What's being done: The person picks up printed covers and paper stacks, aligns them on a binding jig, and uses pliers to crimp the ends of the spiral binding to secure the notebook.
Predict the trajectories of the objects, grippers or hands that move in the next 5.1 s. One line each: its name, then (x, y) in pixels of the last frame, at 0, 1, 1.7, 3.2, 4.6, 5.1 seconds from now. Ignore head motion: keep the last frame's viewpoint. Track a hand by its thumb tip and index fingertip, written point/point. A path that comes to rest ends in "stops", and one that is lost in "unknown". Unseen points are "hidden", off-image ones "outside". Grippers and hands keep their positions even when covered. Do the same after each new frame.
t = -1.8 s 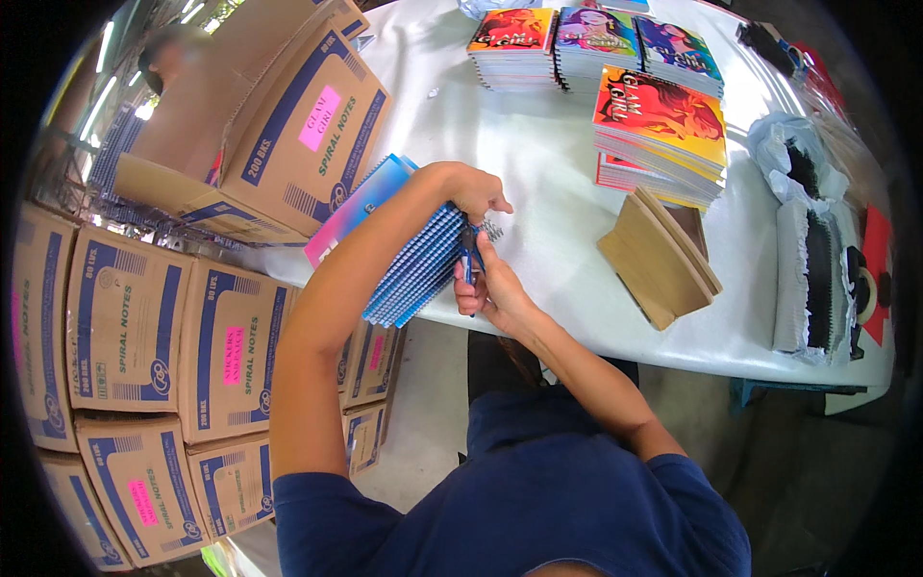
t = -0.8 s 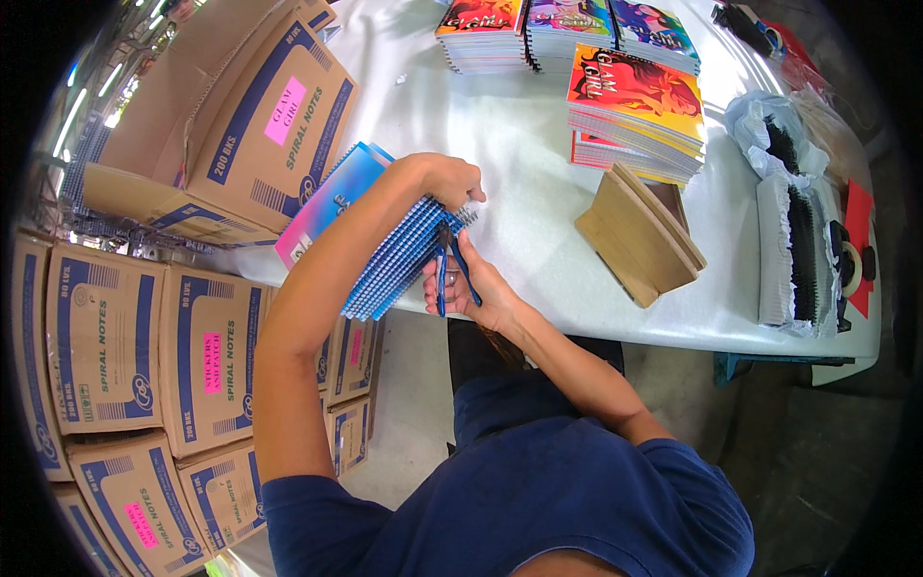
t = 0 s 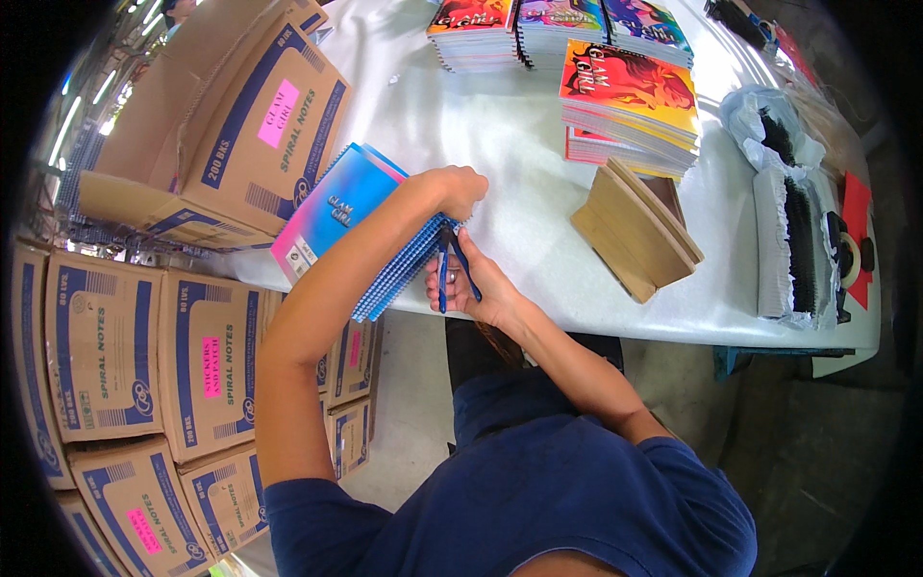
blue-handled pliers: (451, 258) (457, 266) (456, 259) (553, 213) (544, 216) (515, 209)
stack of blue and pink spiral notebooks: (356, 228) (357, 228) (357, 227) (351, 221) (366, 227) (362, 209)
left hand: (448, 211)/(471, 199) (453, 218)/(463, 211) (452, 216)/(462, 205) (517, 184)/(520, 126) (398, 301)/(337, 302) (355, 296)/(310, 296)
right hand: (466, 227)/(431, 268) (467, 235)/(440, 276) (466, 224)/(443, 263) (555, 197)/(549, 176) (563, 234)/(564, 206) (536, 232)/(510, 203)

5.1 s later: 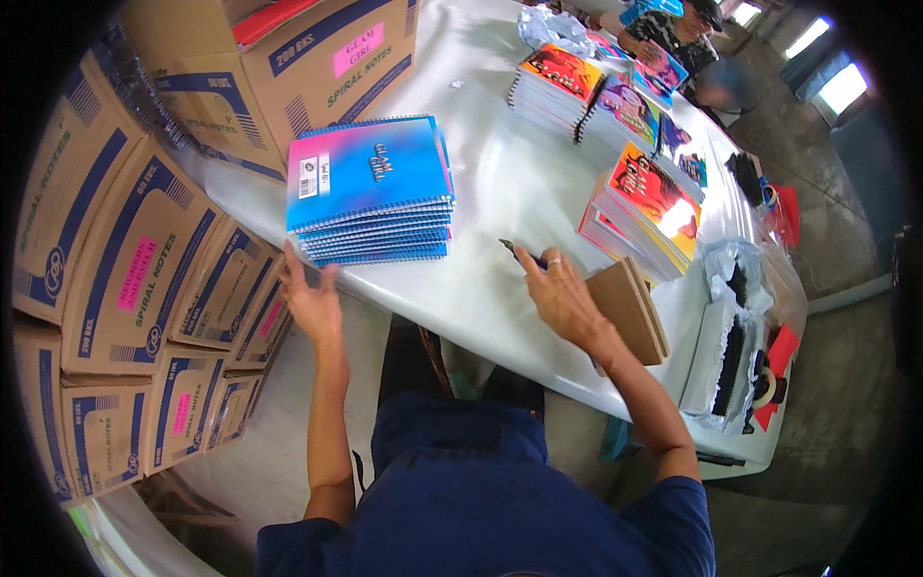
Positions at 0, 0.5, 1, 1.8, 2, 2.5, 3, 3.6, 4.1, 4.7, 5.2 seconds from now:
blue-handled pliers: (525, 255) (479, 166) (470, 198) (476, 183) (482, 185) (474, 188) (470, 210) (475, 199) (478, 194) (473, 199) (468, 210)
left hand: (333, 266)/(287, 244) (417, 213)/(410, 181) (416, 211)/(413, 180) (414, 215)/(415, 177) (417, 218)/(419, 178) (419, 221)/(417, 175) (415, 223)/(415, 172) (414, 228)/(417, 172) unknown
right hand: (533, 283)/(524, 248) (497, 178)/(471, 177) (505, 203)/(497, 191) (502, 195)/(471, 186) (508, 191)/(472, 186) (497, 201)/(464, 196) (505, 220)/(493, 204) (495, 214)/(476, 211) (490, 209)/(486, 209) (489, 216)/(475, 214) (485, 226)/(467, 225)

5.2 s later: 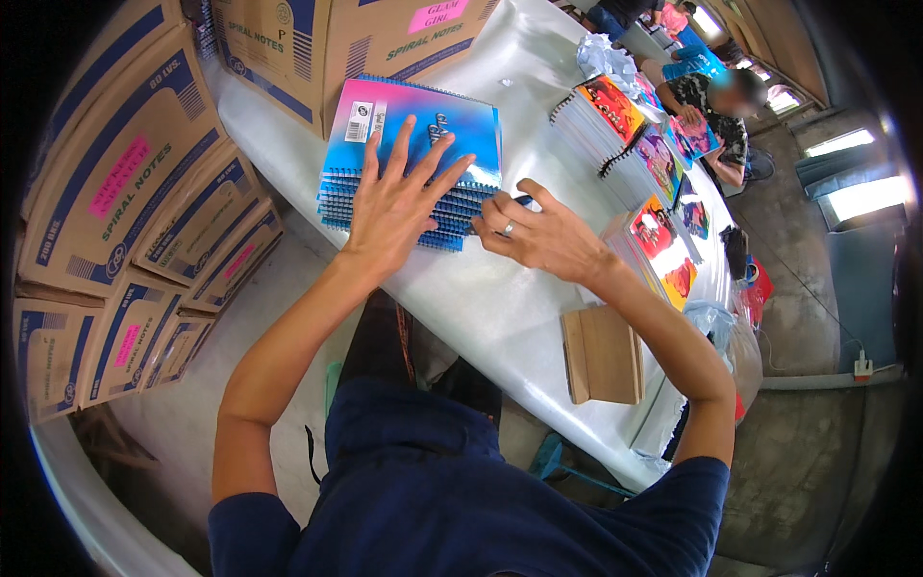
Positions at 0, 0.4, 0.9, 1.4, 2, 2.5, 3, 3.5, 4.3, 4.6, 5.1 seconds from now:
blue-handled pliers: (502, 212) (486, 230) (504, 224) (504, 225) (509, 224) (498, 224) stops
right hand: (513, 233)/(497, 227) (503, 251)/(506, 240) (513, 243)/(492, 229) (509, 245)/(497, 237) (514, 242)/(500, 229) (508, 244)/(492, 234) (506, 245)/(495, 237) (500, 245)/(479, 236) (500, 247)/(481, 240) stops

